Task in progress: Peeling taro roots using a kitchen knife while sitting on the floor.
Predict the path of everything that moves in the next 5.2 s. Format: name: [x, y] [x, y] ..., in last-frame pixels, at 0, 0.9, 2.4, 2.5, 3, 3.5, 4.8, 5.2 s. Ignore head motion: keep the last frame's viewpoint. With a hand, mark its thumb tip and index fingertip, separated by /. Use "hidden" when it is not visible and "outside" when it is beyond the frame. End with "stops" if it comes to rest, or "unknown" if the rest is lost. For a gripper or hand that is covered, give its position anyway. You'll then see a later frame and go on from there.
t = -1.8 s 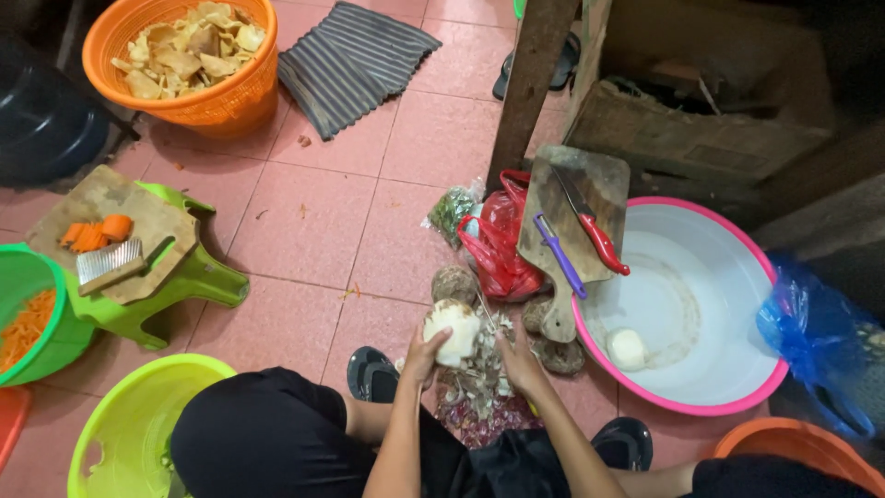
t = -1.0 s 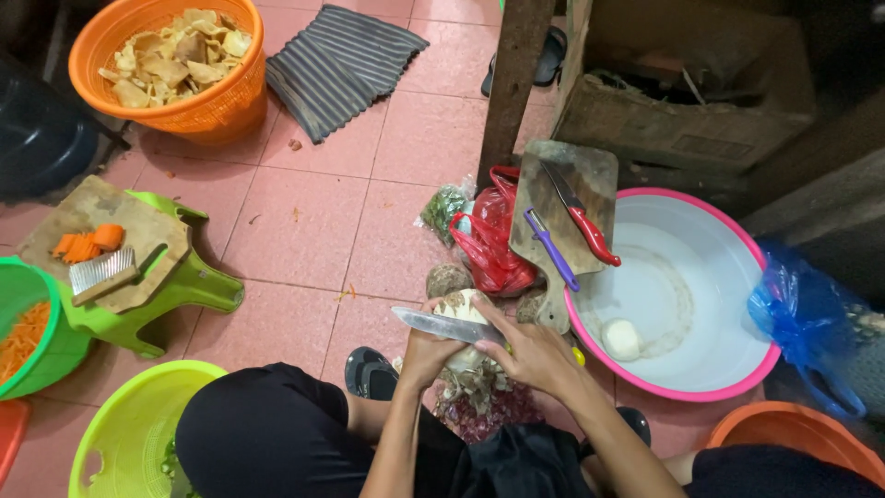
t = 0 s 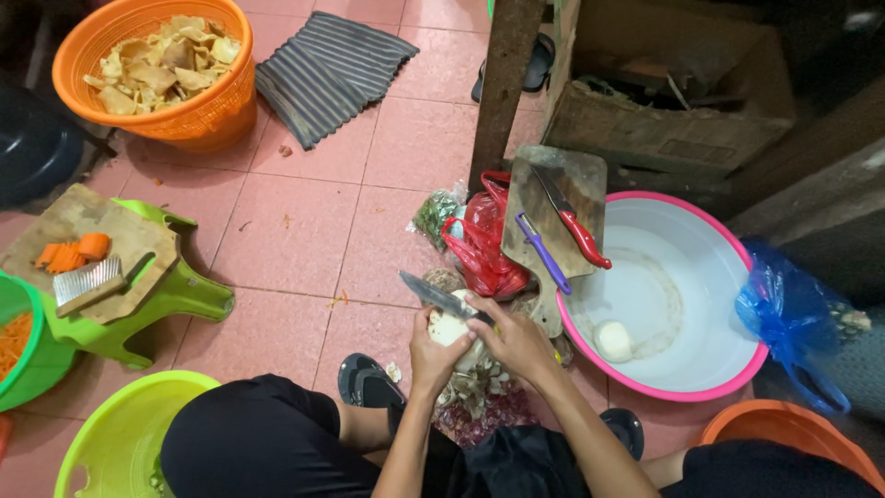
large partly peeled taro root: [455, 324] [445, 321] [445, 314] [445, 316] [439, 317] stops
yellow-handled kitchen knife: [448, 302] hidden [445, 337] [445, 334] [451, 293] [448, 311] [452, 289] [459, 276]
left hand: [481, 337]/[442, 310] [465, 343]/[425, 298] [420, 308]/[423, 293] [421, 308]/[423, 296] [430, 304]/[414, 297] [437, 307]/[413, 296] [448, 329]/[395, 300] [429, 332]/[400, 301]
right hand: [472, 328]/[468, 305] [506, 295]/[497, 279] [472, 357]/[464, 309] [472, 353]/[466, 309] [481, 320]/[465, 292] [469, 334]/[461, 299] [468, 317]/[465, 289] [477, 314]/[468, 294]

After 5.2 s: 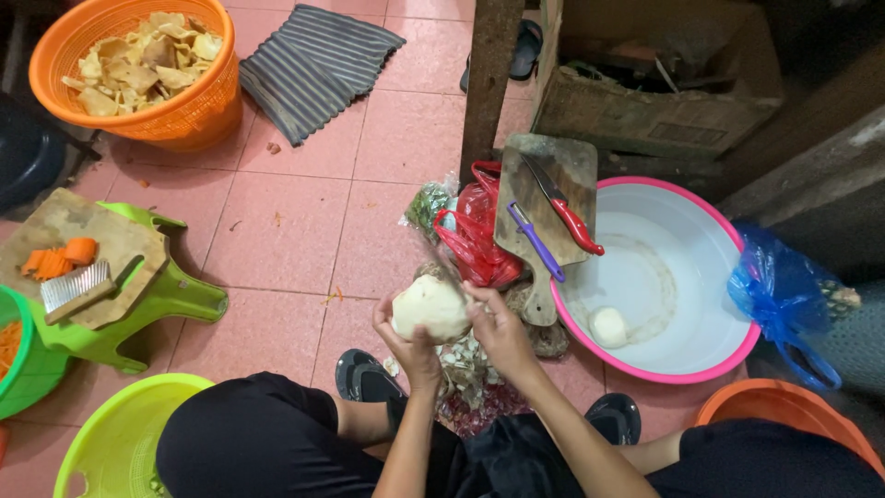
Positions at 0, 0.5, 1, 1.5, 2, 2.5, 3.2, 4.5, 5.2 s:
large partly peeled taro root: [431, 308] [433, 315] [434, 311] [448, 320] [453, 325] [460, 328] [459, 329] [466, 312] [460, 318]
yellow-handled kitchen knife: [451, 270] [416, 332] [443, 301] [440, 342] [444, 337] [448, 333] [447, 330] [450, 324] [455, 288]
left hand: [423, 328]/[392, 297] [391, 310]/[422, 299] [426, 307]/[404, 288] [412, 300]/[446, 304] [428, 294]/[447, 299] [435, 294]/[470, 320] [436, 295]/[456, 304] [456, 333]/[457, 300] [474, 340]/[448, 289]
right hand: [470, 308]/[461, 287] [448, 356]/[447, 309] [469, 332]/[459, 308] [474, 359]/[462, 312] [486, 322]/[472, 315] [485, 350]/[472, 310] [486, 354]/[473, 304] [483, 348]/[479, 299] [488, 326]/[484, 315]

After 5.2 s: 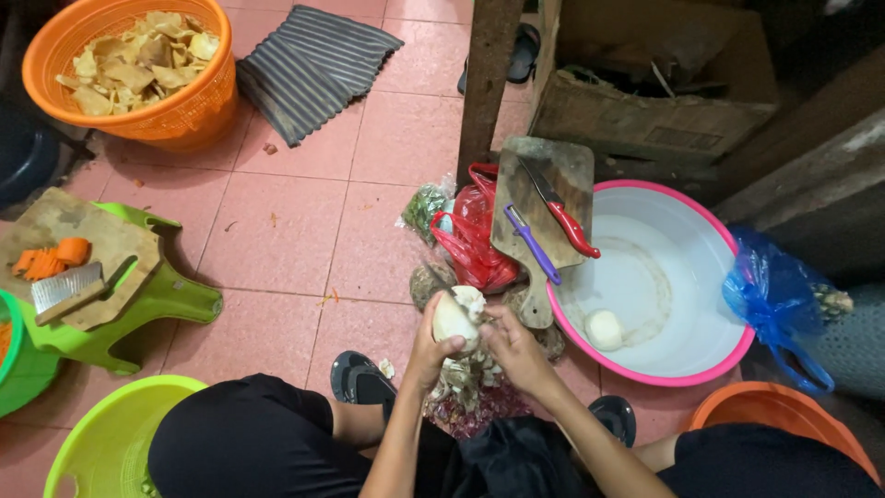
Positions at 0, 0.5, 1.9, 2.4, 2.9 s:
large partly peeled taro root: [456, 320] [460, 325] [477, 328] [477, 332] [470, 325]
yellow-handled kitchen knife: [451, 289] [453, 314] [474, 299] [468, 301] [472, 316]
left hand: [469, 341]/[444, 290] [450, 339]/[456, 294] [495, 351]/[472, 296] [487, 357]/[470, 305] [454, 343]/[463, 297]
right hand: [484, 327]/[480, 316] [496, 345]/[482, 311] [503, 342]/[502, 324] [502, 334]/[497, 311] [502, 345]/[506, 318]

